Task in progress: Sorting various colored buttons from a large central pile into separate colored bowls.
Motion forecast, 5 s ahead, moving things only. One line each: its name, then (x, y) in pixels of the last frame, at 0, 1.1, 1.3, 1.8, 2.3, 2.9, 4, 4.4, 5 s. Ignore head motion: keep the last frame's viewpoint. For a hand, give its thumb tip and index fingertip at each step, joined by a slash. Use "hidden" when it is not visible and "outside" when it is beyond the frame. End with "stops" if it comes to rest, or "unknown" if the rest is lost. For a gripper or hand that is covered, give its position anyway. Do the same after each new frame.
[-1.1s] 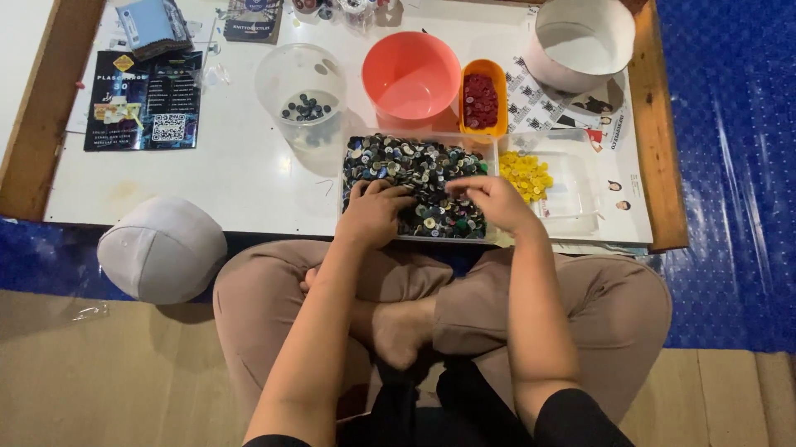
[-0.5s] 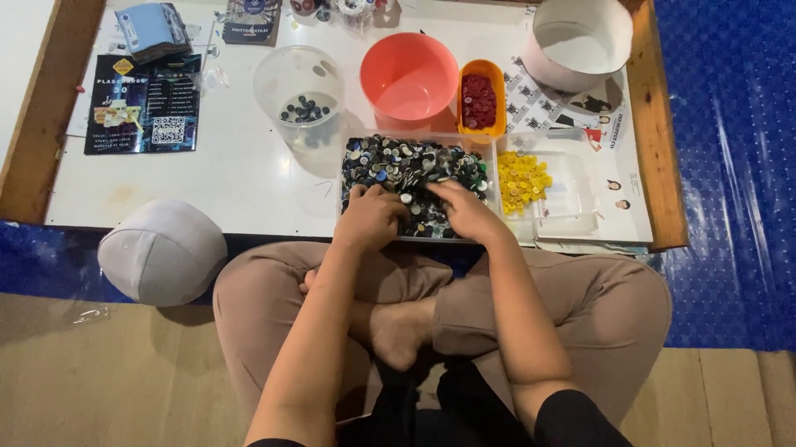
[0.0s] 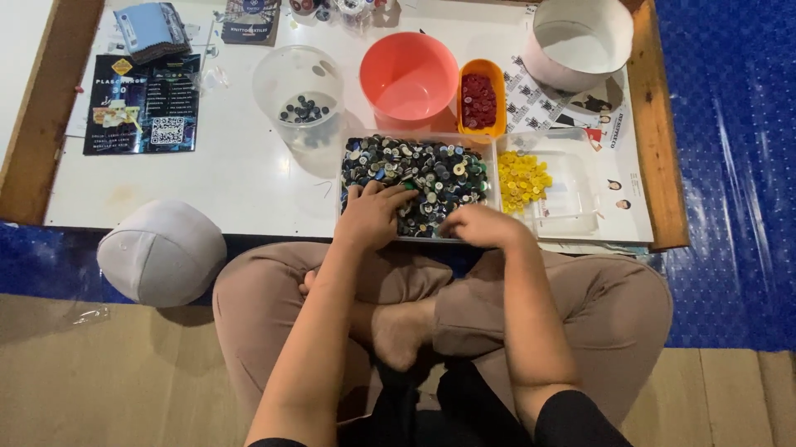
left hand: (392, 207)/(414, 195) (386, 207)/(405, 202) (390, 211)/(402, 218) (391, 206)/(405, 213) (387, 213)/(403, 223) (390, 207)/(414, 205) (396, 211)/(411, 204) (397, 214)/(410, 209) (410, 219)/(408, 214)
right hand: (455, 229)/(439, 233) (435, 211)/(414, 201) (441, 203)/(419, 188) (456, 201)/(430, 191) (447, 202)/(426, 188) (437, 214)/(415, 208) (431, 213)/(429, 203) (439, 215)/(434, 209) (430, 219)/(430, 212)

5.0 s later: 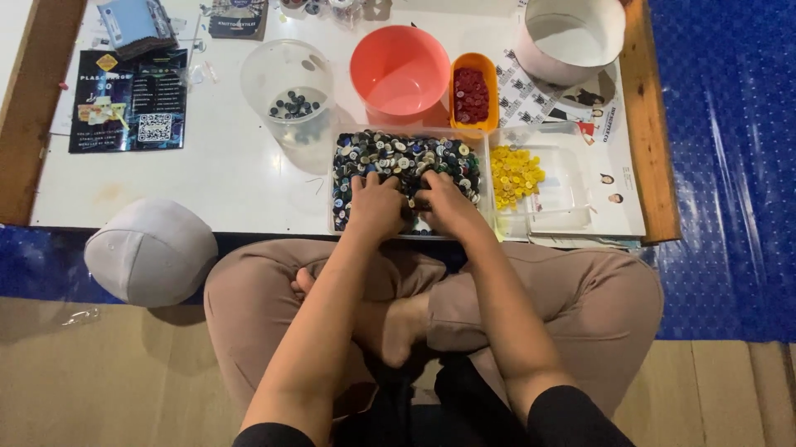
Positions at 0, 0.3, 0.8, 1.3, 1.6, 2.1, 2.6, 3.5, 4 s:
small yellow button: hidden hidden hidden hidden hidden hidden (420, 204) (522, 165) hidden
left hand: (403, 217)/(401, 212) (409, 210)/(406, 204) (397, 179)/(401, 179) (399, 174)/(399, 178) (387, 190)/(391, 189) (399, 193)/(388, 195) (412, 184)/(401, 189) (412, 206)/(409, 206) (385, 195)/(391, 189)
right hand: (424, 216)/(424, 209) (426, 216)/(422, 206) (426, 217)/(423, 210) (423, 219)/(419, 212) (424, 211)/(426, 213) (425, 218)/(423, 213) (418, 205)/(426, 203) (516, 167)/(516, 165) (427, 209)/(410, 203)

